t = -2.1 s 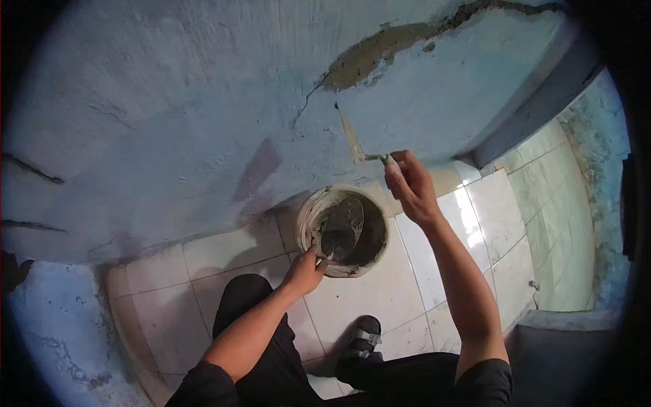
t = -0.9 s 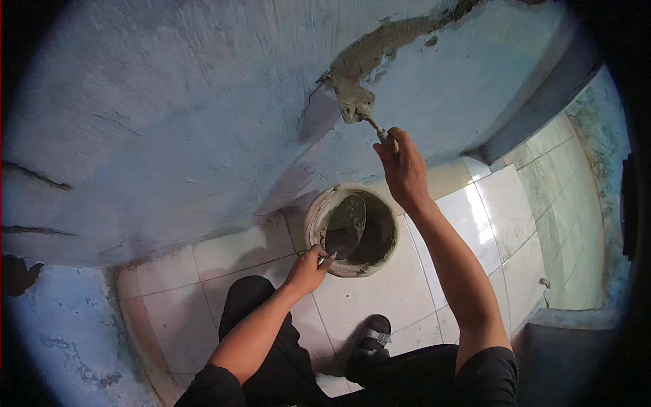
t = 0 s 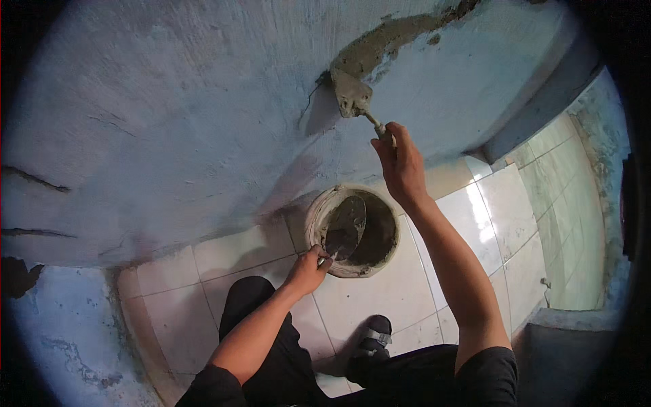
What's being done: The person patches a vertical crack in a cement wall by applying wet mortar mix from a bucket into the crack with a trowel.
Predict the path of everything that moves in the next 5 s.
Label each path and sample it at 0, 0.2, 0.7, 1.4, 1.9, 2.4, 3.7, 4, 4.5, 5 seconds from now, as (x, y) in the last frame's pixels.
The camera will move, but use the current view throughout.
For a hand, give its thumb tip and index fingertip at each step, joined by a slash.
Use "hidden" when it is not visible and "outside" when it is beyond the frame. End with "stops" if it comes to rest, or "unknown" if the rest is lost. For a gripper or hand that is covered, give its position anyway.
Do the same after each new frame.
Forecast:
small pointed trowel: (353, 99) (344, 106) (356, 100) (317, 115) (318, 115) (320, 107) (312, 111) (308, 117) (309, 113) (348, 98)
left hand: (329, 260)/(325, 255) (329, 261)/(324, 256) (338, 264)/(334, 258) (331, 280)/(331, 257) (330, 271)/(327, 266) (327, 277)/(330, 261) (326, 271)/(327, 262) stops
right hand: (375, 144)/(386, 131) (369, 148)/(380, 134) (358, 150)/(373, 141) (303, 163)/(316, 159) (300, 165)/(310, 163) (304, 158)/(314, 154) (300, 157)/(306, 155) (297, 163)/(303, 161) (298, 161)/(305, 158) (358, 134)/(356, 143)

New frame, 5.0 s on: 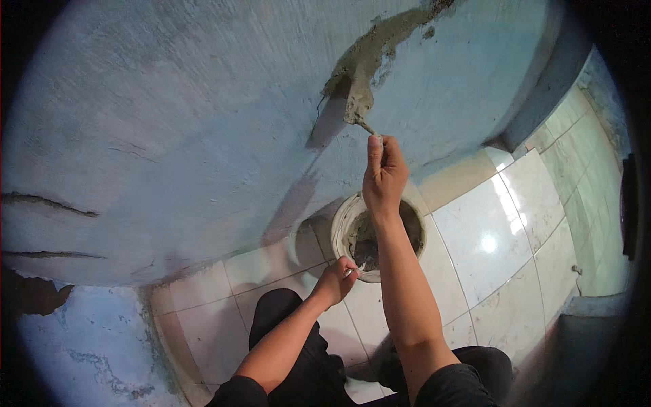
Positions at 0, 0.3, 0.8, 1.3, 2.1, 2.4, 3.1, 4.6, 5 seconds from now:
small pointed trowel: (358, 104) (345, 109) (343, 107) (354, 101) (356, 107) (352, 106) (363, 98) (350, 113) (353, 116)
large round-nosed trowel: (366, 247) (365, 248) (363, 249) (368, 246) (370, 244) (370, 244) (371, 243) (371, 243) (378, 237)
right hand: (373, 138)/(372, 147) (360, 144)/(362, 151) (357, 142)/(360, 148) (369, 134)/(371, 139) (371, 141)/(377, 143) (369, 140)/(375, 143) (379, 134)/(385, 134) (366, 147)/(375, 143) (376, 145)/(385, 139)

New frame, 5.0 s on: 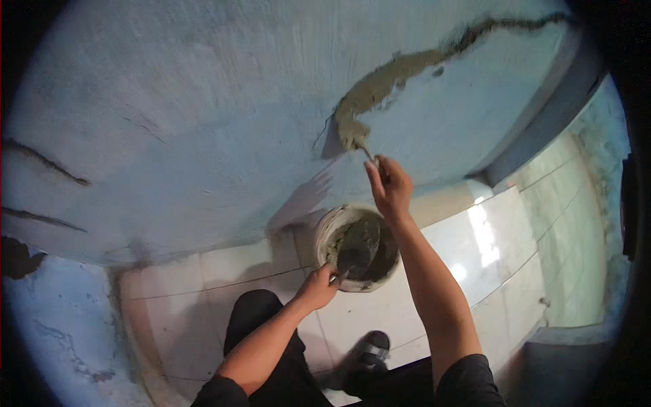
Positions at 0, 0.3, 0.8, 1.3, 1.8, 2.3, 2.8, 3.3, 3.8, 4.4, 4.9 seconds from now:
small pointed trowel: (352, 133) (366, 117) (364, 115) (356, 129) (360, 120) (356, 131) (362, 112) (364, 110) (393, 89) (404, 85) (353, 114)
large round-nosed trowel: (356, 250) (353, 245) (346, 228) (347, 230) (349, 229) (345, 227) (347, 226) (343, 230) stops
left hand: (341, 278)/(336, 274) (339, 275)/(332, 271) (333, 251)/(324, 248) (335, 248)/(327, 244) (330, 249)/(324, 243) (325, 247)/(319, 241) (327, 248)/(321, 242) (323, 251)/(316, 244) stops
right hand: (369, 163)/(378, 159) (376, 153)/(384, 149) (376, 150)/(386, 148) (369, 162)/(379, 160) (374, 156)/(384, 156) (373, 161)/(384, 161) (376, 146)/(386, 148) (379, 141)/(390, 144) (406, 119)/(417, 122) (415, 119)/(423, 128) (376, 144)/(390, 149)

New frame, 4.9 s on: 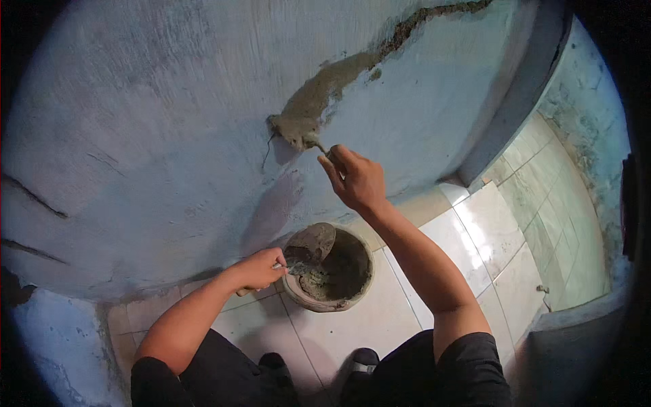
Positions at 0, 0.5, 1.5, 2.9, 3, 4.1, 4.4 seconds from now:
small pointed trowel: (300, 132) (308, 128) (308, 82) (309, 108) (306, 111) (327, 102) (327, 114)
large round-nosed trowel: (307, 249) (309, 252) (314, 258) (324, 247) (325, 247) (310, 263) (310, 263)
right hand: (326, 158)/(341, 162) (332, 158)/(348, 163) (304, 129)/(311, 137) (298, 146)/(291, 156) (297, 149)/(290, 160) (335, 130)/(321, 157) (330, 144)/(325, 164)

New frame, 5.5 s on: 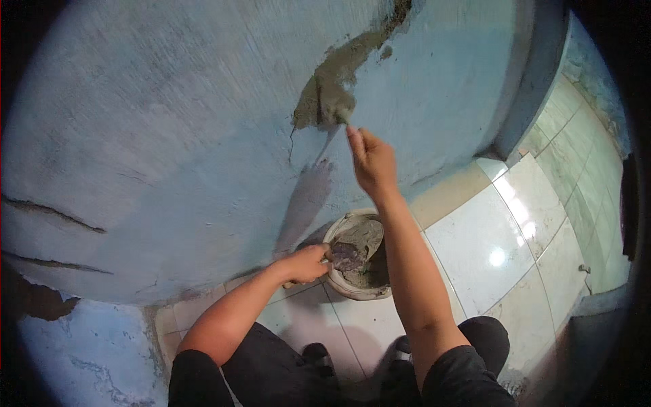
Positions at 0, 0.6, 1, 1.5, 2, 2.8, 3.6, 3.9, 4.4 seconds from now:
small pointed trowel: (335, 105) (313, 130) (358, 83) (341, 96) (340, 102) (343, 100) (319, 134) (324, 146) (283, 179)
left hand: (334, 267)/(329, 260) (335, 265)/(329, 260) (332, 266)/(324, 263) (330, 267)/(326, 261) (331, 267)/(326, 262) (331, 267)/(325, 261) (331, 267)/(326, 258) (336, 264)/(332, 255) (342, 259)/(339, 252)
right hand: (348, 132)/(359, 153) (334, 148)/(348, 163) (371, 106)/(367, 138) (358, 118)/(363, 145) (354, 129)/(362, 151) (355, 125)/(364, 147) (331, 159)/(346, 175) (332, 168)/(346, 180) (311, 181)/(341, 190)

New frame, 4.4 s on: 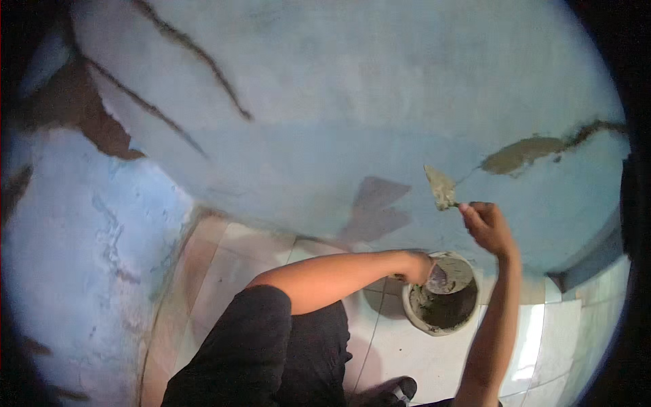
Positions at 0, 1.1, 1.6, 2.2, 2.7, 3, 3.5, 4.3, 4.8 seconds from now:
small pointed trowel: (441, 191) (469, 283) (463, 288) (456, 297) (469, 262) (492, 200) (484, 186) stops
large round-nosed trowel: (446, 276) (438, 264) (439, 262) (437, 265) (432, 276) stops
left hand: (424, 284)/(423, 277) (416, 278)/(414, 266) (416, 277)/(414, 265) (415, 278)/(414, 266) (414, 287)/(412, 276) stops
right hand: (464, 208)/(474, 229) (487, 287)/(490, 290) (482, 294)/(485, 293) (477, 299)/(478, 301) (491, 272)/(489, 282) (495, 233)/(495, 235) (485, 220)/(493, 219) stops

